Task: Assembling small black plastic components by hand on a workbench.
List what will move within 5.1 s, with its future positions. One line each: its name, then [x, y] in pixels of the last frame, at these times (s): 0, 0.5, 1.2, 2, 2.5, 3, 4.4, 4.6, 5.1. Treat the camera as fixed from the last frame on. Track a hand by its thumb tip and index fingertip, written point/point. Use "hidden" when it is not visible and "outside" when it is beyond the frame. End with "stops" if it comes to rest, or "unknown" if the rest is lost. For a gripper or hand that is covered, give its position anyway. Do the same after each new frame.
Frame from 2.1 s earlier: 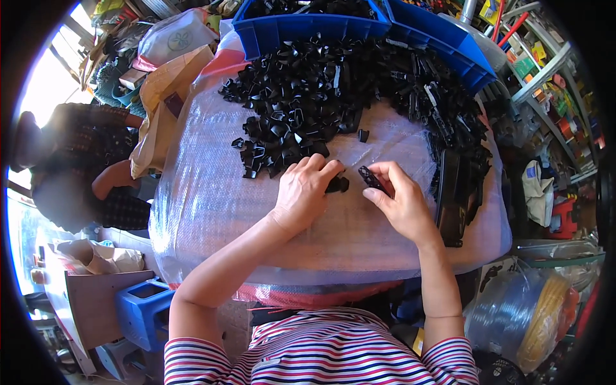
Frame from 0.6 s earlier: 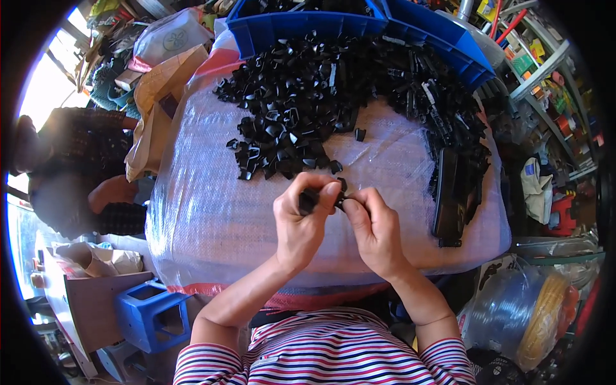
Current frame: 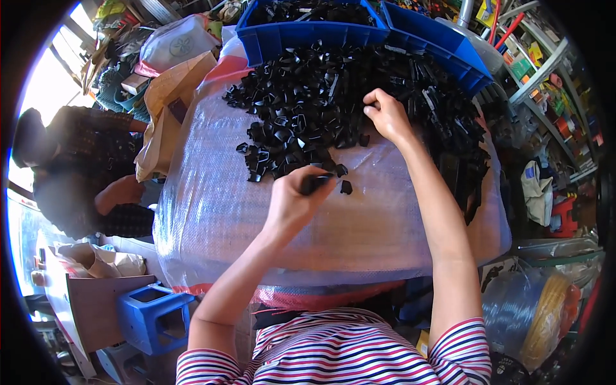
bunch of assembled black plastic parts: [313, 182] [354, 194] [310, 190] [294, 193] [330, 16] hidden hidden hidden hidden
long black plastic part: hidden [384, 163] [376, 206] [311, 191] hidden hidden hidden hidden hidden
long black plastic part: hidden [371, 172] [371, 179] [371, 179] [356, 205] [356, 196] [365, 186] [356, 179] hidden
left hand: [331, 182]/[328, 178] [348, 198]/[353, 186] [339, 185]/[338, 184] [298, 176]/[309, 166] outside/[331, 2] [338, 124]/[343, 100] [326, 202]/[326, 196] [320, 203]/[328, 198] [333, 192]/[338, 178]
right hand: [369, 107]/[371, 100] [385, 166]/[389, 155] [369, 209]/[372, 203] [329, 207]/[328, 174] [370, 208]/[365, 194] [366, 204]/[367, 191] [370, 191]/[374, 179] [359, 187]/[363, 174] [359, 181]/[356, 172]

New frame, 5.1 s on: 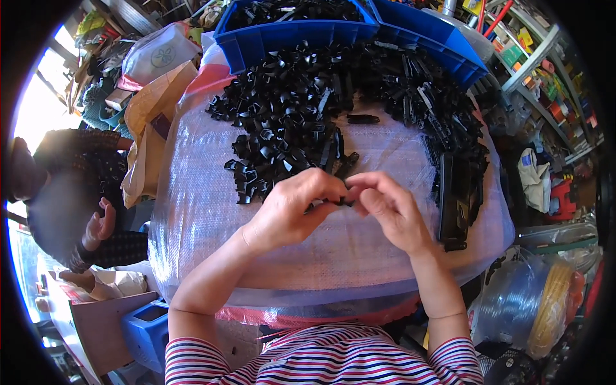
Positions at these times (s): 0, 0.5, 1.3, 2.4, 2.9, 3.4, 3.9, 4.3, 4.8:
long black plastic part: hidden hidden [362, 187] [362, 187] [362, 187] [376, 186] [353, 202] [331, 204] [295, 207]
small black plastic cap: [343, 201] [346, 196] [308, 159] [301, 163] [304, 162] [319, 180] [333, 189] [329, 198] hidden
long black plastic part: [346, 165] [346, 165] [346, 165] [346, 165] [346, 165] [346, 165] [346, 165] [346, 165] [346, 180]
left hand: [332, 207]/[337, 193] [346, 206]/[351, 172] [295, 148]/[306, 147] [291, 151]/[300, 149] [295, 152]/[305, 147] [312, 162]/[319, 172] [327, 178]/[331, 183] [324, 191]/[328, 187] [305, 206]/[300, 200]
right hand: [359, 194]/[356, 184] [353, 197]/[357, 189] [481, 377]/[422, 374] outside [503, 347]/[490, 284] [370, 199]/[374, 183] [353, 210]/[357, 204] [333, 206]/[332, 209] [356, 183]/[350, 172]

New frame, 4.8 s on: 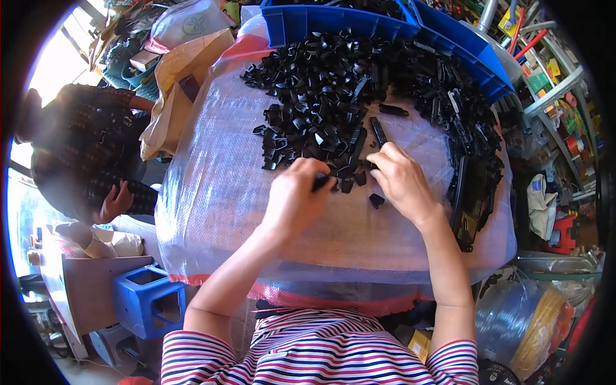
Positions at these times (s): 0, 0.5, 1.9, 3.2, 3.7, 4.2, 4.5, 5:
long black plastic part: [320, 181] [338, 194] [340, 207] [342, 193] [331, 191] [341, 210] [316, 196] hidden
long black plastic part: [371, 164] [396, 202] [383, 205] [353, 191] [341, 188] [330, 189] [324, 189] hidden
long black plastic part: [378, 132] [378, 132] [378, 132] [394, 211] [401, 210] [380, 213] [342, 185] hidden
long black plastic part: [394, 111] [394, 111] [394, 111] [394, 111] [394, 111] [394, 111] [394, 111] [394, 142]
left hand: [329, 181]/[324, 175] [360, 203]/[357, 196] [368, 204]/[368, 200] [375, 199]/[375, 192] [368, 191]/[371, 188] [374, 205]/[373, 200] [339, 177]/[345, 171] outside
right hand: [379, 169]/[375, 157] [391, 205]/[397, 196] [377, 207]/[379, 212] [372, 215]/[383, 190] [396, 216]/[398, 202] [383, 220]/[383, 219] [359, 170]/[370, 173] [394, 147]/[396, 132]

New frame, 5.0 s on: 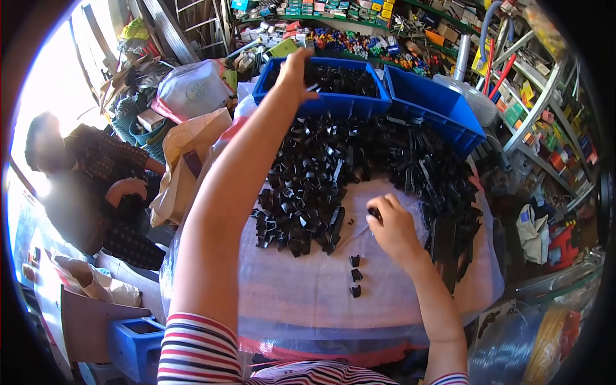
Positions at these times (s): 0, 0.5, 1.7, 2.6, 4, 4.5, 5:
long black plastic part: [375, 214] [374, 272] [364, 266] [375, 278] [356, 278] [229, 246] [300, 248]
long black plastic part: [336, 221] [336, 221] [336, 221] [336, 221] [336, 221] [336, 221] [354, 220]
left hand: [315, 57]/[310, 63] [312, 245]/[309, 237] [339, 259]/[344, 243] [350, 261]/[351, 265] [354, 267]/[352, 267] [207, 237]/[228, 228] [300, 248]/[297, 242]
right hand: [375, 217]/[377, 205] [373, 277]/[375, 268] [347, 274]/[356, 255] [356, 284]/[367, 269] [359, 281]/[361, 283] [296, 300]/[288, 284] [354, 221]/[346, 212]

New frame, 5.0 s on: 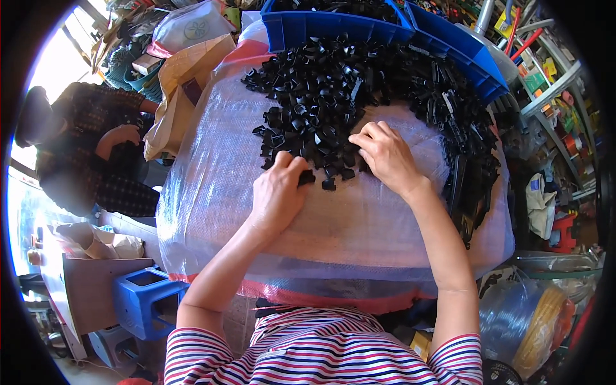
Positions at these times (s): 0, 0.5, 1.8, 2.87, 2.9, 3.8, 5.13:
long black plastic part: [305, 177] [313, 163] [335, 188] [311, 183] [311, 183] [329, 189] [327, 185]
long black plastic part: [375, 141] [391, 141] [373, 202] [324, 174] [325, 174] [343, 174] [341, 182]
long black plastic part: hidden hidden hidden [388, 206] [385, 209] [377, 212] hidden
left hand: [304, 178]/[301, 170] [337, 172]/[344, 168] [360, 188]/[363, 189] [328, 204]/[343, 185] [333, 205]/[346, 187] [362, 185]/[361, 190] [317, 186]/[336, 171]
right hand: [365, 149]/[356, 138] [396, 143]/[389, 136] [376, 213]/[376, 208] [381, 211]/[385, 198] [375, 217]/[383, 199] [382, 224]/[384, 220] [404, 160]/[404, 155]

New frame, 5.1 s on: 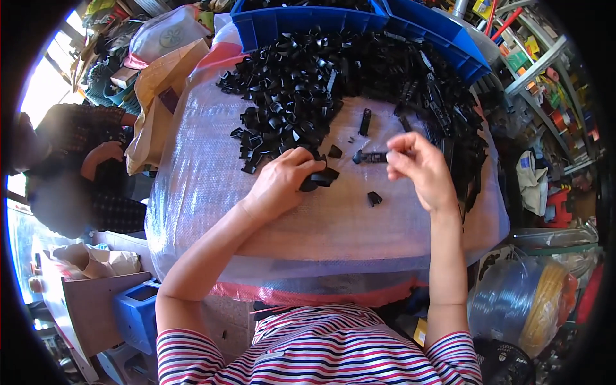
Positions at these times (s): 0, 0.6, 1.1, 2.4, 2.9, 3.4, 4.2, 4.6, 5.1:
long black plastic part: [313, 181] [322, 170] [316, 170] [267, 174] hidden hidden hidden hidden hidden
long black plastic part: [325, 176] [329, 163] [323, 166] [277, 169] hidden hidden hidden hidden hidden
long black plastic part: [375, 157] [379, 183] [371, 196] [303, 171] hidden hidden hidden hidden hidden
long black plastic part: [405, 124] [405, 124] [405, 124] [405, 124] [405, 124] [394, 137] [373, 152] [360, 146] [355, 144]
small black plastic cap: hidden hidden hidden hidden hidden hidden [321, 131] [334, 150] [335, 153]
left hand: [303, 182]/[321, 165] [354, 185]/[345, 183] [350, 173]/[353, 172] [296, 161]/[303, 150] outside [331, 161]/[329, 152] [308, 123]/[319, 122] [329, 134]/[339, 148] [332, 139]/[340, 148]
right hand: [389, 148]/[388, 143] [382, 198]/[375, 182] [363, 202]/[368, 188] [370, 155]/[379, 132] [384, 159]/[390, 149] [382, 142]/[391, 122] [366, 159]/[367, 151] [363, 166]/[360, 157] [364, 167]/[361, 166]

